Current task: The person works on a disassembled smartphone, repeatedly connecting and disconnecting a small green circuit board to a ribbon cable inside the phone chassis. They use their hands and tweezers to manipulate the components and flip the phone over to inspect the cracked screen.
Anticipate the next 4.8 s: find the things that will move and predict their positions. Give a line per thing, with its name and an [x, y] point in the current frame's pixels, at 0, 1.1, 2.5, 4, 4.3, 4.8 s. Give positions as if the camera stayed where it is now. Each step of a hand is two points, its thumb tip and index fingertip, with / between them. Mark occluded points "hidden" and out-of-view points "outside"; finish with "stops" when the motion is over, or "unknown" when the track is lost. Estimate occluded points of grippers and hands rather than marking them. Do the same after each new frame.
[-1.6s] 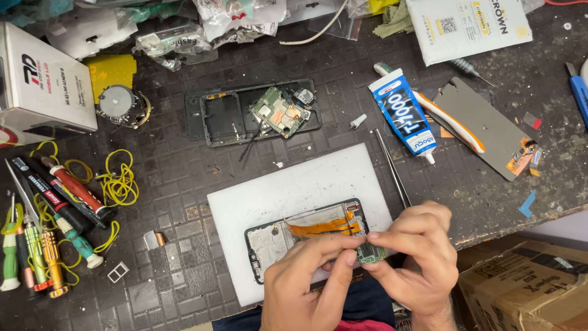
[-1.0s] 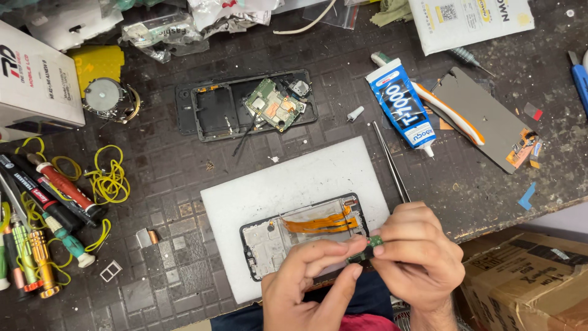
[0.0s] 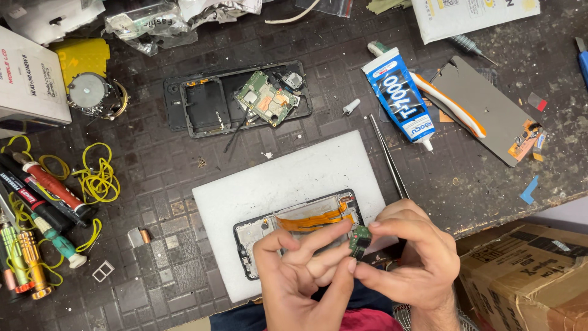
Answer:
small green circuit board: [359, 241] [370, 203] [362, 209] [352, 209] [352, 206] [349, 203]
left hand: [344, 262]/[300, 244] [338, 233]/[329, 221] [335, 232]/[329, 226] [333, 230]/[325, 223] [334, 231]/[325, 219] [335, 235]/[340, 200]
right hand: [348, 258]/[376, 222] [371, 219]/[384, 206] [370, 231]/[379, 220] [362, 226]/[369, 223] [361, 228]/[367, 220] [363, 229]/[367, 217]

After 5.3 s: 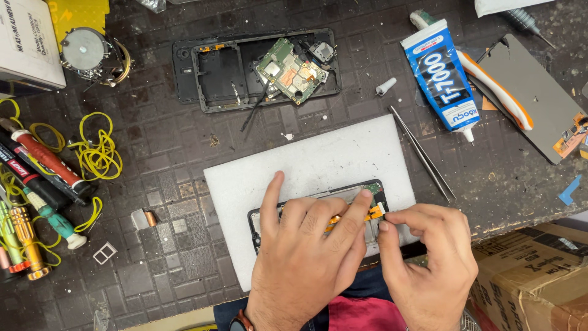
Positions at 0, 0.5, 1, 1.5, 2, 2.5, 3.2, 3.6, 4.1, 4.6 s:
small green circuit board: [377, 198] [380, 201] [378, 197] [388, 200] [405, 215] [402, 217] [419, 238] [419, 231] [413, 225] [416, 209]
left hand: [359, 230]/[366, 194] [361, 231]/[362, 198] [363, 231]/[361, 201] [362, 232]/[360, 204] stops
right hand: [388, 224]/[395, 215] [392, 221]/[399, 218] [387, 228]/[401, 180] [386, 221]/[398, 185] [410, 226]/[429, 225] [401, 228]/[415, 236] [417, 236]/[430, 258] [415, 228]/[431, 254] [416, 225]/[458, 229] [426, 207]/[438, 200]

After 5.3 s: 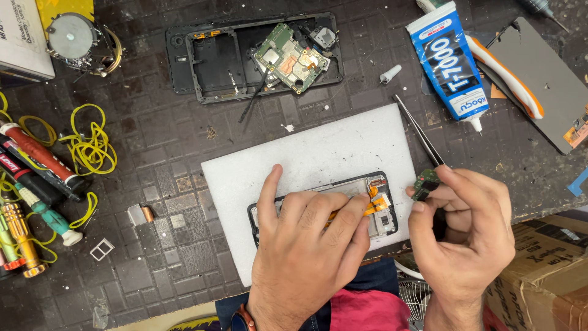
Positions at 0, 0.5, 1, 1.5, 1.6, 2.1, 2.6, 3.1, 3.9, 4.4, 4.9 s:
small green circuit board: [425, 185] [391, 177] [391, 177] [396, 189] [404, 196] [408, 201] [384, 193] [436, 185] [458, 165] [452, 170] [462, 169]
phone chassis with orange ribbon cable: [322, 215] [324, 215] [322, 215] [324, 216] [324, 213] [323, 217] [323, 217] [322, 218] [318, 227] [319, 226] [314, 223]
left hand: [365, 224]/[362, 200] [365, 223]/[363, 200] [364, 223]/[362, 201] [366, 225]/[363, 200] [365, 222]/[361, 199] [364, 226]/[362, 201] [365, 225]/[362, 202] [363, 225]/[360, 205] [302, 276]/[233, 237] [303, 270]/[251, 188] [296, 266]/[253, 192]
right hand: [423, 199]/[448, 169] [410, 200]/[418, 184] [394, 205]/[407, 156] [399, 198]/[412, 185] [410, 194]/[421, 194] [415, 206]/[430, 201] [393, 210]/[403, 204] [445, 201]/[459, 202] [462, 179]/[470, 188] [459, 184]/[466, 189] [467, 181]/[474, 187]

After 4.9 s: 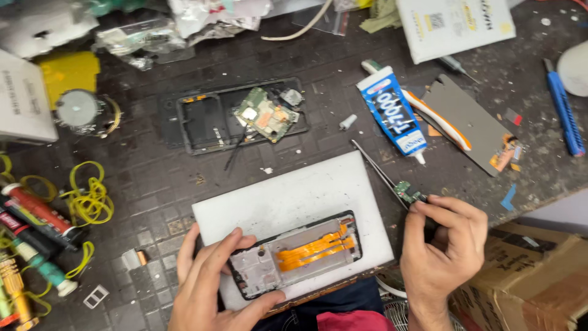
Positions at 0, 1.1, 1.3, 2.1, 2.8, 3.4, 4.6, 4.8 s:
small green circuit board: [410, 194] [536, 130] [535, 131] [447, 176] [363, 219] [371, 215] hidden hidden
phone chassis with orange ribbon cable: [294, 255] [295, 255] [293, 255] [294, 253] [299, 247] [300, 247] [305, 261] [306, 270]
orange and white toothbrush: [422, 106] [422, 106] [422, 106] [422, 106] [422, 106] [422, 106] [409, 104] [403, 106]
left hand: [281, 298]/[237, 232] [281, 298]/[243, 235] [280, 298]/[242, 236] [281, 297]/[244, 235] [286, 291]/[249, 231] [285, 291]/[250, 230] [287, 299]/[268, 253] [284, 297]/[266, 258]
right hand: [416, 204]/[421, 208] [519, 151]/[525, 145] [523, 154]/[548, 138] [531, 147]/[525, 146] [371, 226]/[382, 215] [380, 229]/[393, 215] [473, 158]/[508, 134] [478, 156]/[490, 144]

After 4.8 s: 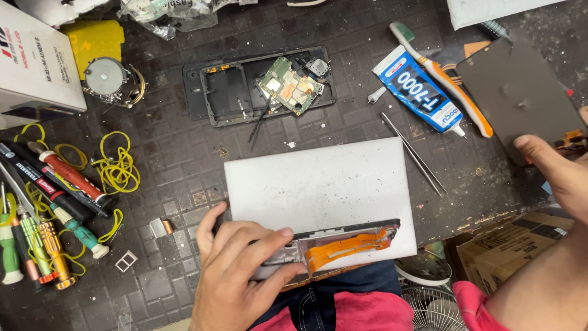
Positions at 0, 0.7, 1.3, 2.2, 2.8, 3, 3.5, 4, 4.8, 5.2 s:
phone chassis with orange ribbon cable: [327, 247] [329, 254] [331, 270] [320, 244] [325, 274] [325, 277] [307, 289] [276, 265] [260, 254] [316, 304]
cracked phone screen with grey back: [521, 97] [544, 118] [317, 222] [328, 280] [434, 191] [387, 216] [347, 251] [340, 261] [330, 266] [321, 257]
left hand: [303, 272]/[287, 233] [292, 265]/[277, 234] [286, 279]/[279, 277] [268, 306]/[266, 300] [283, 296]/[275, 291] [278, 302]/[275, 292] [281, 294]/[275, 292] [278, 304]/[270, 295] [275, 308]/[270, 290] [273, 301]/[265, 282]
right hand: [521, 140]/[537, 127] [542, 187]/[482, 161] [336, 211]/[328, 193] [358, 258]/[339, 248] [454, 299]/[420, 231] [438, 284]/[397, 237] [407, 283]/[346, 225] [406, 283]/[351, 220] [395, 278]/[353, 242] [376, 287]/[312, 213]

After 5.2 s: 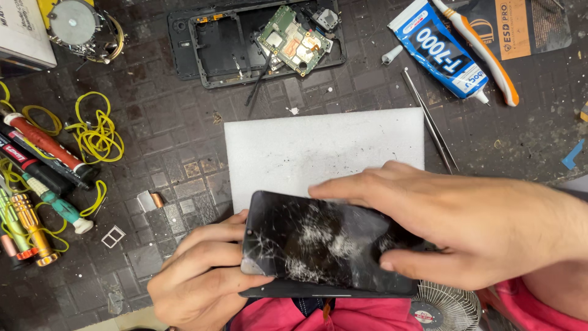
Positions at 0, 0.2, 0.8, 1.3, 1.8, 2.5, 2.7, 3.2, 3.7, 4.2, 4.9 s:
phone chassis with orange ribbon cable: [322, 290] [317, 295] [320, 269] [332, 270] [324, 209] [321, 190] stops
cracked phone screen with grey back: [331, 244] [328, 246] [331, 260] [336, 253] hidden hidden hidden hidden hidden hidden hidden
left hand: [274, 284]/[265, 265] [274, 275]/[257, 260] [267, 269]/[207, 249] [270, 253]/[243, 239] [266, 223]/[229, 193] [267, 211]/[240, 183] [267, 210]/[237, 182] [266, 212]/[241, 183] [261, 208]/[242, 181] [264, 213]/[247, 199] [350, 202]/[349, 183]
right hand: [389, 275]/[320, 191] outside/[319, 201] [394, 317]/[312, 216] [397, 284]/[344, 242] [389, 193]/[363, 173] [302, 277]/[283, 259] [291, 276]/[278, 257] [293, 271]/[287, 253] [476, 140]/[482, 142] [458, 136]/[464, 126] [404, 174]/[377, 153]

